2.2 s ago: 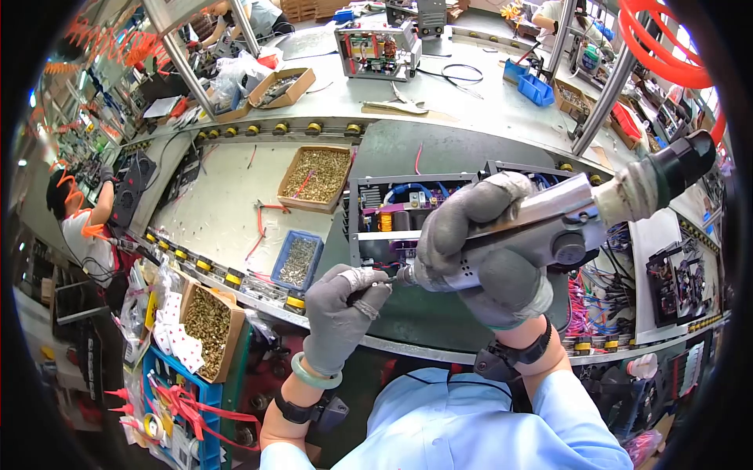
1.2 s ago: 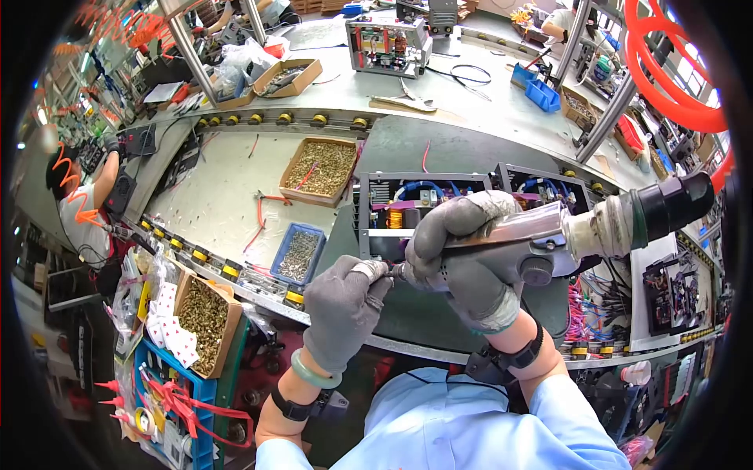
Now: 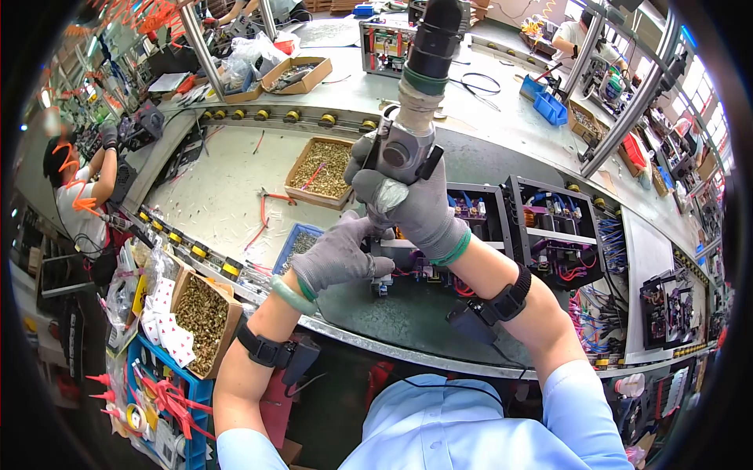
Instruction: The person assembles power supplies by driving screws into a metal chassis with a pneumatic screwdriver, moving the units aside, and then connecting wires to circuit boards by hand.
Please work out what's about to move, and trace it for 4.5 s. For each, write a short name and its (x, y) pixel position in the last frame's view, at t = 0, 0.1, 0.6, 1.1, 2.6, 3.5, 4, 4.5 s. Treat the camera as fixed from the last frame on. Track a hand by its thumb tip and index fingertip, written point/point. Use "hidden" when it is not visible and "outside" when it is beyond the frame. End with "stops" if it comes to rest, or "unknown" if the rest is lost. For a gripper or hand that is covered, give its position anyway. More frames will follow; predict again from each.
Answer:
silver pneumatic screwdriver: (406, 139) (402, 139) (376, 142) (620, 230) (692, 299) (676, 306) (601, 166) (573, 150)
left hand: (389, 268)/(392, 230) (389, 270)/(393, 231) (391, 267)/(386, 237) (306, 259)/(302, 259) (560, 270)/(568, 285) (543, 259)/(554, 274) (530, 250)/(516, 197) (529, 251)/(516, 204)
right hand: (354, 178)/(358, 152) (348, 179)/(354, 152) (337, 180)/(345, 165) (601, 251)/(501, 194) (681, 305)/(685, 257) (647, 308)/(654, 261) (576, 167)/(574, 157) (547, 165)/(550, 150)

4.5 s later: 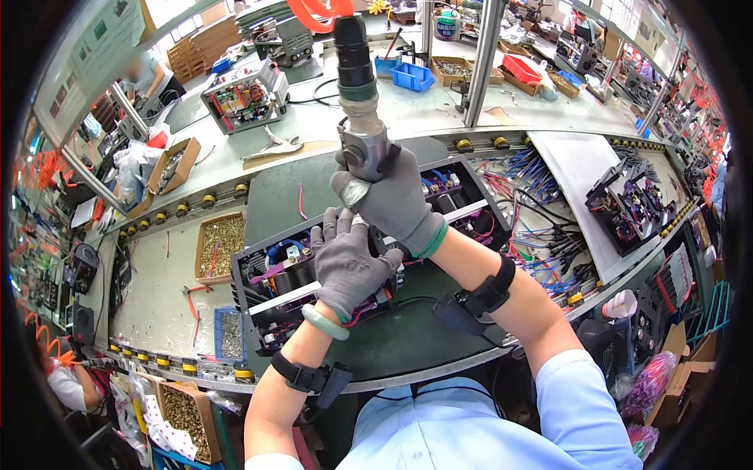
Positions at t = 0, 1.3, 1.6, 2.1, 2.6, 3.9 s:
silver pneumatic screwdriver: (365, 141) (516, 166) (488, 165) (457, 159) (459, 150) (424, 166)
left hand: (396, 256)/(364, 215) (370, 228)/(376, 234) (372, 232)/(374, 236) (371, 226)/(379, 231) (382, 229)/(384, 226) (379, 235)/(383, 233)
right hand: (334, 180)/(339, 159) (453, 199)/(462, 155) (426, 191)/(438, 154) (399, 177)/(412, 143) (398, 180)/(408, 141) (367, 196)/(374, 156)

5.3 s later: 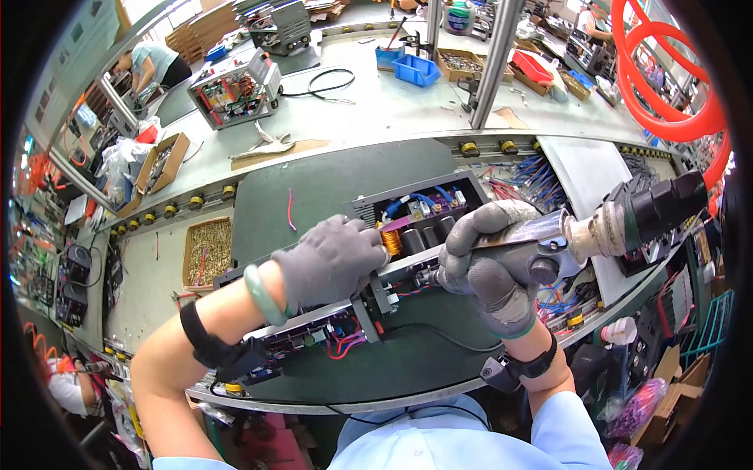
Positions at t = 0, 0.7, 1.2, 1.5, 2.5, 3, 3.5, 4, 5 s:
silver pneumatic screwdriver: (547, 244) (595, 277) (629, 345) (617, 370) (611, 336) (480, 185) (419, 178) (388, 174) (364, 183)
left hand: (360, 277)/(370, 264) (365, 244)/(364, 259) (412, 341)/(425, 333) (391, 338)/(412, 333) (381, 330)/(390, 312) (381, 275)/(352, 237) (372, 276)/(355, 240) (368, 276)/(350, 238) (378, 277)/(365, 258)
right hand: (479, 278)/(480, 213) (528, 306)/(534, 241) (589, 377)/(610, 286) (594, 389)/(602, 309) (551, 376)/(530, 294) (402, 216)/(417, 170) (352, 215)/(364, 176) (337, 216)/(345, 194) (320, 227)/(328, 194)

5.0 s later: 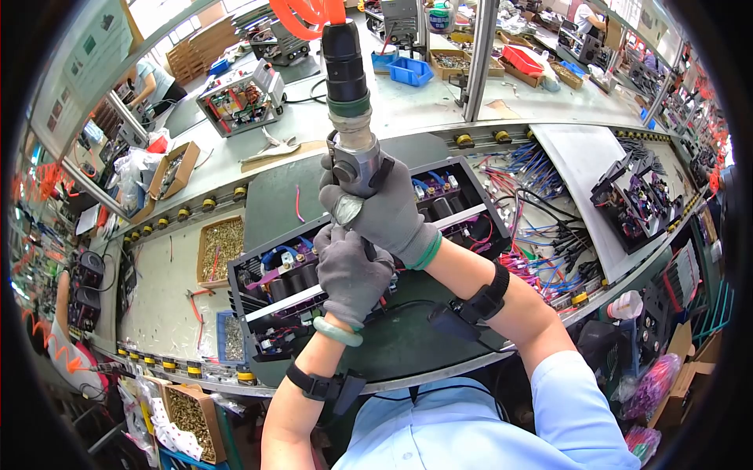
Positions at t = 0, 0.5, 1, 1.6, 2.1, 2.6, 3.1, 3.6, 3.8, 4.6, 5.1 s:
silver pneumatic screwdriver: (356, 155) (353, 161) (436, 198) (499, 238) (494, 234) (516, 228) (493, 236) (586, 245) (613, 277) (621, 317) (652, 341)
black open power supply unit: (433, 216) (433, 216) (470, 226) (467, 239) (465, 240) (463, 242) (460, 245) (465, 239) (458, 238) stops
left hand: (378, 250)/(365, 234) (358, 229)/(370, 213) (434, 288)/(455, 267) (438, 290)/(455, 269) (434, 273)/(452, 262) (439, 279)/(424, 281) (445, 284)/(462, 270) (434, 273)/(440, 269) (358, 248)/(363, 245) (235, 342)/(233, 343) (214, 323)/(221, 328)
right hand: (322, 192)/(328, 167) (323, 202)/(322, 172) (402, 249)/(397, 209) (437, 283)/(440, 231) (429, 280)/(437, 225) (459, 257)/(466, 214) (445, 263)/(452, 230) (526, 269)/(533, 213) (566, 306)/(553, 245) (549, 338)/(560, 256) (590, 375)/(607, 283)

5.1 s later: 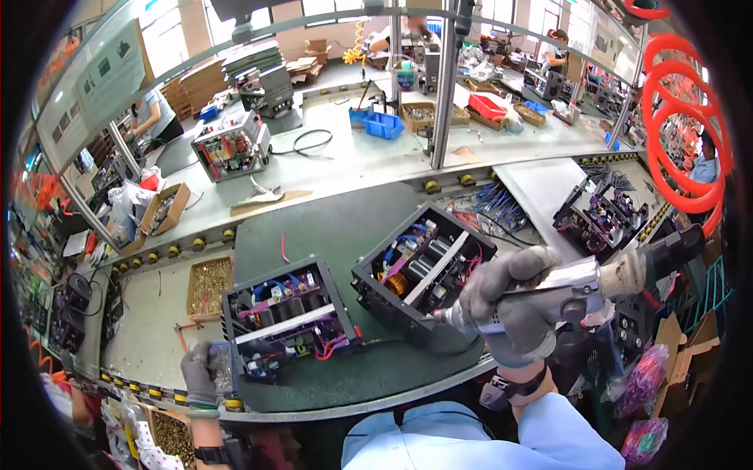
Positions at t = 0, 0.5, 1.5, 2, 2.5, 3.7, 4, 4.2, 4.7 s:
silver pneumatic screwdriver: (571, 291) (573, 295) (506, 257) (533, 240) (471, 221) (447, 230) (421, 226) (410, 233) (590, 249)
left hand: (207, 345)/(213, 351) (399, 313)/(415, 308) (500, 291)/(467, 224) (427, 304)/(366, 281) (410, 297)/(359, 274) (411, 297)/(363, 270) (410, 302)/(364, 273) (413, 299)/(367, 272) (411, 298)/(411, 271)
right hand: (520, 325)/(517, 256) (546, 325)/(551, 259) (473, 272)/(483, 237) (483, 264)/(489, 222) (421, 248)/(430, 214) (396, 258)/(404, 222) (381, 259)/(385, 229) (374, 259)/(378, 236) (556, 268)/(551, 213)

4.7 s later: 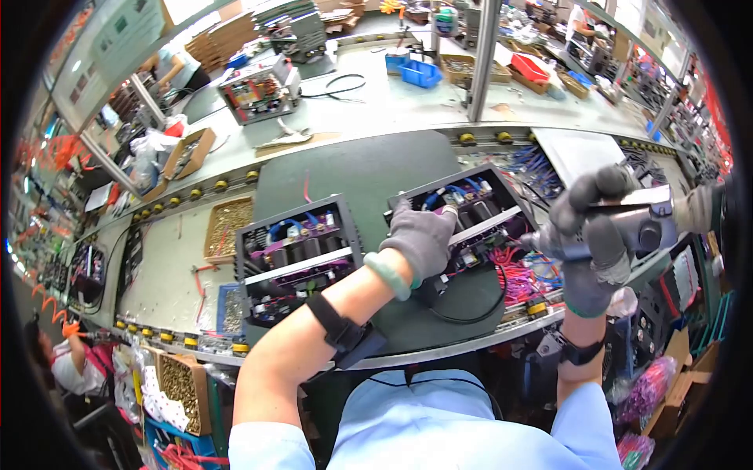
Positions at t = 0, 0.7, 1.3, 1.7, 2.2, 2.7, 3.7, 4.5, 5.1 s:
silver pneumatic screwdriver: (635, 223) (597, 265) (599, 285) (612, 308) (594, 315) stops
black open power supply unit: (299, 258) (299, 258) (299, 258) (299, 258) (268, 267) (189, 253) (104, 264) (96, 291) (96, 291)
black open power supply unit: (459, 226) (415, 229) (415, 229) (415, 229) (403, 222) (289, 240) (139, 259) (134, 275) (134, 275)
dark green conveyor pallet: (367, 241) (367, 241) (367, 241) (367, 241) (374, 243) (284, 247) (145, 265) (139, 282) (139, 282)
white conveyor pallet: (598, 182) (598, 182) (598, 182) (598, 182) (598, 182) (606, 191) (557, 203) (388, 253) (388, 253)
chassis with purple circuit board: (623, 208) (623, 208) (623, 208) (623, 208) (623, 208) (627, 203) (586, 225) (338, 267) (338, 267)
chassis with purple circuit board: (651, 196) (651, 196) (651, 196) (651, 196) (651, 196) (652, 185) (614, 206) (456, 253) (456, 253)
left hand: (435, 249)/(438, 221) (290, 188)/(287, 187) (291, 175)/(292, 175) (508, 185)/(510, 180) (502, 273)/(489, 268) (394, 287)/(386, 279) (239, 268)/(239, 266) (216, 218)/(194, 199) (258, 175)/(251, 164)
right hand: (603, 233)/(600, 169) (556, 264)/(570, 249) (565, 271)/(579, 260) (593, 297)/(601, 289) (595, 322)/(607, 316) (532, 204)/(540, 202) (544, 257)/(550, 244) (266, 363)/(258, 341) (268, 363)/(270, 373)

